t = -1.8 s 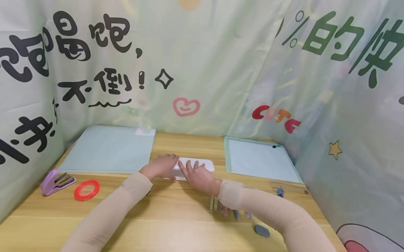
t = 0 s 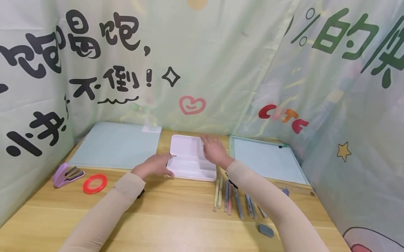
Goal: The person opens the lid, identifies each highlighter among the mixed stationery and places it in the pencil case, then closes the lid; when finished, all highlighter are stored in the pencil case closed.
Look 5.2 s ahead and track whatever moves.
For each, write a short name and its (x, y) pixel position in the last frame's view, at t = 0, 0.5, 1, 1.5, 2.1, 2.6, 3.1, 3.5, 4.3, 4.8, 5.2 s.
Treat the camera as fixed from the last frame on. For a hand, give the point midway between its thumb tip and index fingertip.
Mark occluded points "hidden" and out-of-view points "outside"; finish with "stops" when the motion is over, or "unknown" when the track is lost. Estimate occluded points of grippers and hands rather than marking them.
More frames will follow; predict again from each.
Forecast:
yellow highlighter: (220, 193) (220, 193) (221, 193) (224, 188) (210, 161) (197, 160) (193, 164) stops
yellow highlighter: (217, 195) (217, 195) (217, 195) (217, 195) (217, 195) (217, 195) (217, 195) (217, 195) (212, 193) (207, 190) (201, 160)
right hand: (205, 141) (212, 155) (229, 188) (228, 186) (215, 160) (198, 160) (198, 165) (205, 165) (215, 192) (212, 188) (206, 164)

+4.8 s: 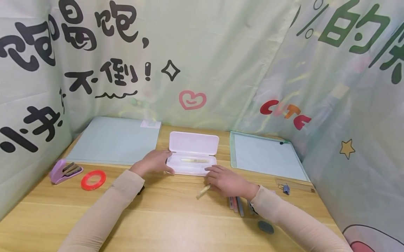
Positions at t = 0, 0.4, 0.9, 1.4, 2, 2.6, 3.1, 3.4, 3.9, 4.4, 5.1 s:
yellow highlighter: (208, 188) (202, 158) (195, 158) stops
blue highlighter: (231, 202) (231, 202) (231, 202) (231, 202) (231, 202) (231, 202) (229, 193) (224, 191) (209, 169) (195, 157) (193, 160)
right hand: (212, 186) (206, 161) (200, 160) (198, 162) (212, 165) (226, 181) (232, 186) (227, 188) (215, 170) (204, 159) (202, 161)

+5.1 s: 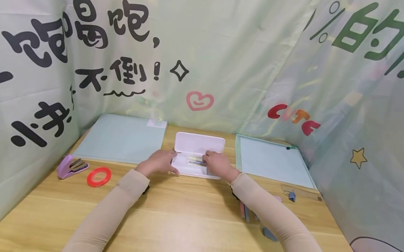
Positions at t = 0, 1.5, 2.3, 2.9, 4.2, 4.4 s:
pink highlighter: (242, 209) (242, 204) (238, 195) (216, 162) (200, 159) (200, 159)
right hand: (208, 163) (245, 197) (242, 196) (224, 166) (207, 160) (211, 161)

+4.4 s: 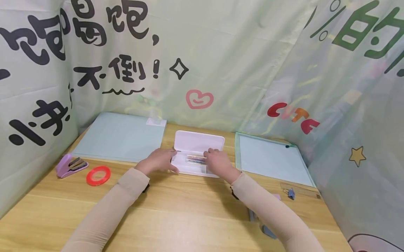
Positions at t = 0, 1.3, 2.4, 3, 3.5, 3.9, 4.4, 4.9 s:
gray-blue highlighter: (251, 213) (251, 207) (226, 166) (202, 158) stops
lavender highlighter: (255, 207) (255, 207) (255, 207) (255, 207) (255, 207) (255, 207) (255, 207) (249, 196)
right hand: (211, 160) (252, 196) (232, 167) (205, 157) (198, 160) (219, 165) (253, 182) (253, 190)

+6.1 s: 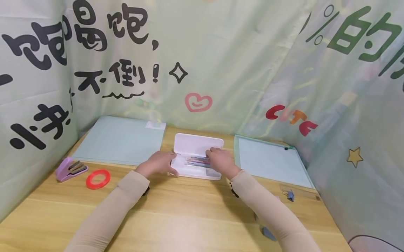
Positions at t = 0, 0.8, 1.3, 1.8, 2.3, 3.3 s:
gray-green highlighter: (256, 209) (256, 209) (256, 209) (255, 206) (252, 199) (196, 162)
right hand: (212, 159) (218, 159) (247, 178) (258, 192) (249, 190) (199, 160)

